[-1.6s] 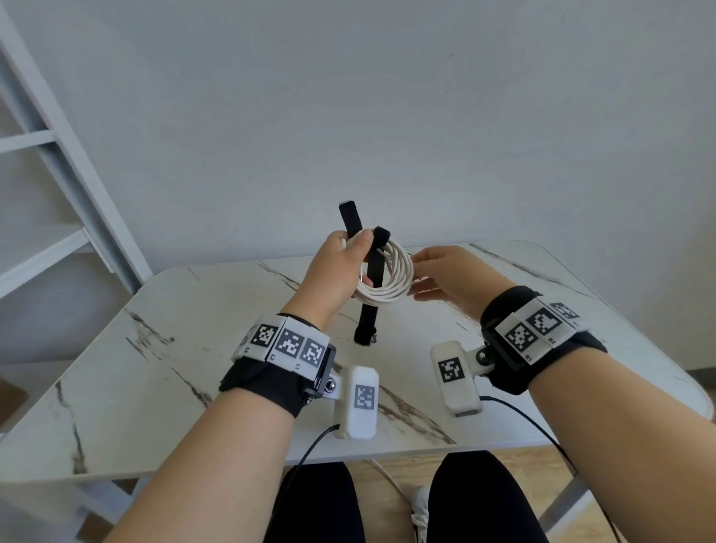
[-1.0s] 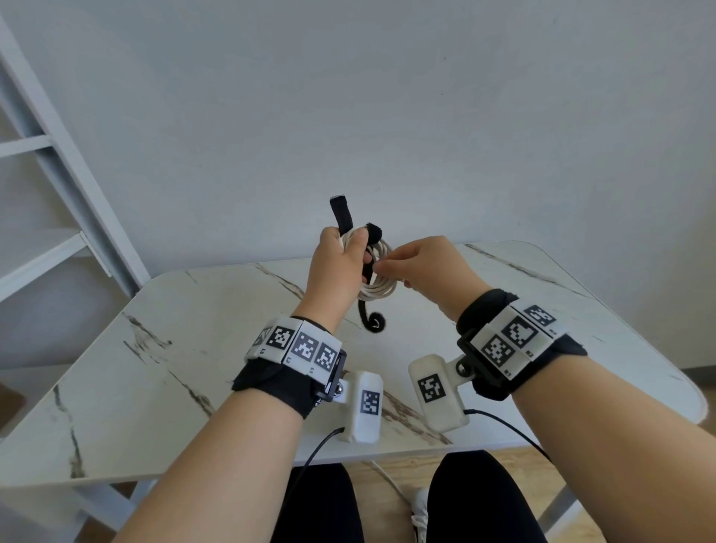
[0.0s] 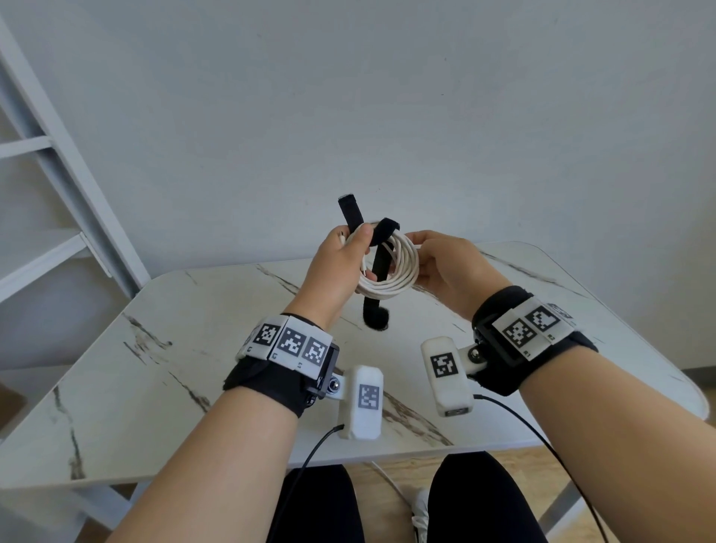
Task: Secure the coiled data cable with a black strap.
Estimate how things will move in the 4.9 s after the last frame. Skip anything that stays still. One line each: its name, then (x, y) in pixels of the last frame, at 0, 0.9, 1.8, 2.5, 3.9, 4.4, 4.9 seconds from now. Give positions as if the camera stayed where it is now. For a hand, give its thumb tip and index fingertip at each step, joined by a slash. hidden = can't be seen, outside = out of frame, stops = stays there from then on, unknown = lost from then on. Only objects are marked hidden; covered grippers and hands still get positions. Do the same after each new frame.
coiled white data cable: (386, 263) (376, 270) (379, 264) (354, 246) (367, 247) (366, 252) (363, 254)
black strap: (381, 255) (378, 256) (389, 251) (361, 237) (369, 234) (371, 237) (364, 239)
left hand: (366, 221)/(370, 234) (368, 228)/(362, 240) (377, 227)/(365, 240) (326, 213)/(328, 228) (341, 214)/(343, 226) (355, 216)/(350, 228) (341, 221)/(343, 236)
right hand: (418, 263)/(397, 248) (376, 258)/(388, 261) (409, 249)/(400, 264) (404, 259)/(403, 259) (378, 257)/(377, 255) (371, 260)/(369, 258) (385, 258)/(385, 259)

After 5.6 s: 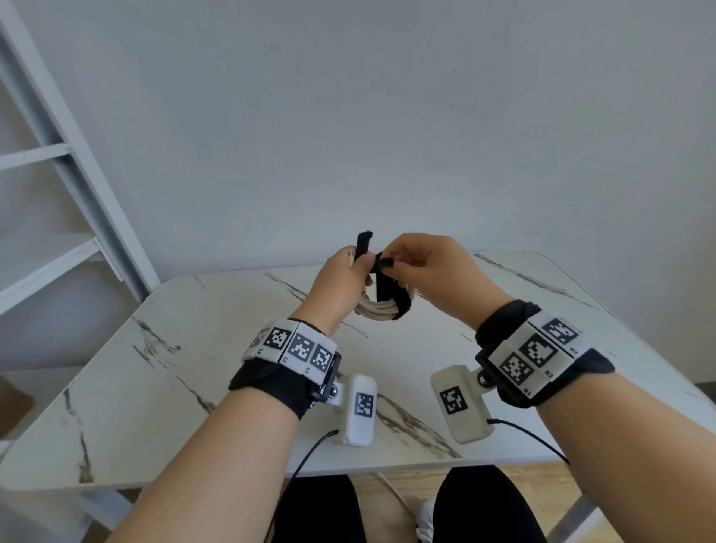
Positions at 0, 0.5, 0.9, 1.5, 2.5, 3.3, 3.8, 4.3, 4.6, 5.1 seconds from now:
coiled white data cable: (383, 291) (399, 300) (399, 299) (397, 298) (388, 290) (394, 298) (387, 290) (385, 292) (391, 300) (396, 304)
black strap: (385, 281) (403, 284) (404, 287) (400, 287) (394, 283) (400, 284) (391, 282) (393, 284) (401, 284) (405, 288)
left hand: (369, 248)/(373, 265) (395, 260)/(409, 270) (394, 257)/(387, 254) (385, 261)/(384, 257) (382, 254)/(377, 249) (388, 261)/(382, 265) (381, 254)/(374, 249) (390, 259)/(383, 255) (405, 263)/(398, 261) (413, 265)/(398, 266)
right hand: (390, 264)/(383, 267) (406, 243)/(401, 244) (404, 248)/(402, 249) (407, 265)/(406, 260) (405, 263)/(403, 261) (414, 234)/(407, 250) (401, 261)/(394, 258) (408, 261)/(403, 269) (419, 247)/(413, 250) (413, 245)/(410, 248)

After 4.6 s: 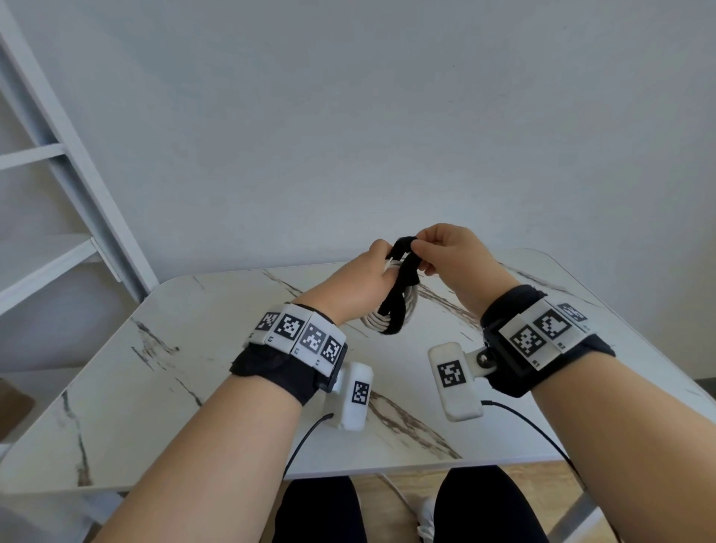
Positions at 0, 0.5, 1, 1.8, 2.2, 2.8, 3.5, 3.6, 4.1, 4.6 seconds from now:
coiled white data cable: (390, 299) (395, 304) (379, 309) (381, 298) (385, 297) (377, 275) (381, 280) (379, 275) (362, 254) (363, 259)
black strap: (401, 283) (404, 287) (390, 294) (388, 291) (391, 290) (382, 269) (385, 270) (382, 265) (353, 250) (355, 257)
left hand: (404, 262)/(397, 260) (412, 263)/(397, 265) (396, 274)/(385, 278) (388, 262)/(381, 258) (387, 264)/(390, 257) (373, 237)/(373, 238) (368, 251)/(373, 264) (360, 247)/(365, 263) (343, 257)/(354, 257) (350, 275)/(352, 269)
right hand: (419, 245)/(413, 249) (412, 244)/(409, 247) (407, 254)/(404, 255) (408, 272)/(406, 272) (405, 278)/(409, 276) (391, 273)/(392, 274) (399, 261)/(388, 258) (397, 255)/(391, 250) (402, 272)/(396, 265) (397, 268)/(394, 257)

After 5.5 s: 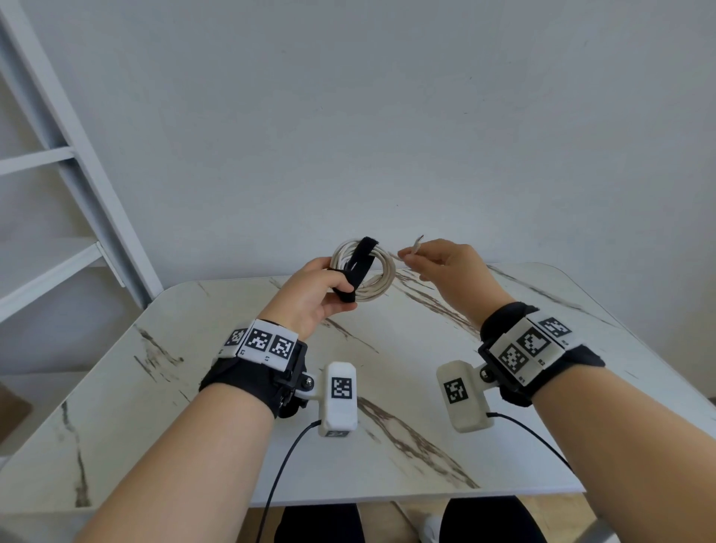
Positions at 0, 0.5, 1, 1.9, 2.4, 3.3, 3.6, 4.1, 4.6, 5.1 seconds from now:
coiled white data cable: (364, 270) (375, 269) (368, 262) (378, 267) (382, 269) (379, 272) (380, 275) (379, 288) stops
black strap: (357, 268) (366, 268) (360, 263) (370, 270) (373, 272) (370, 271) (371, 273) (378, 293) (383, 291) (384, 292)
left hand: (347, 292)/(351, 270) (357, 293)/(361, 269) (359, 275)/(364, 270) (378, 282)/(383, 278) (381, 285)/(389, 281) (391, 286)/(391, 284) (394, 287)/(388, 288) (357, 293)/(359, 293) (369, 300)/(362, 307) (367, 297)/(355, 299)
right hand: (408, 256)/(401, 257) (434, 258)/(425, 261) (424, 270)/(397, 260) (405, 264)/(402, 251) (404, 267)/(405, 243) (399, 277)/(410, 264) (404, 271)/(412, 277) (400, 287)/(400, 283) (393, 280)/(383, 272) (399, 274)/(387, 267)

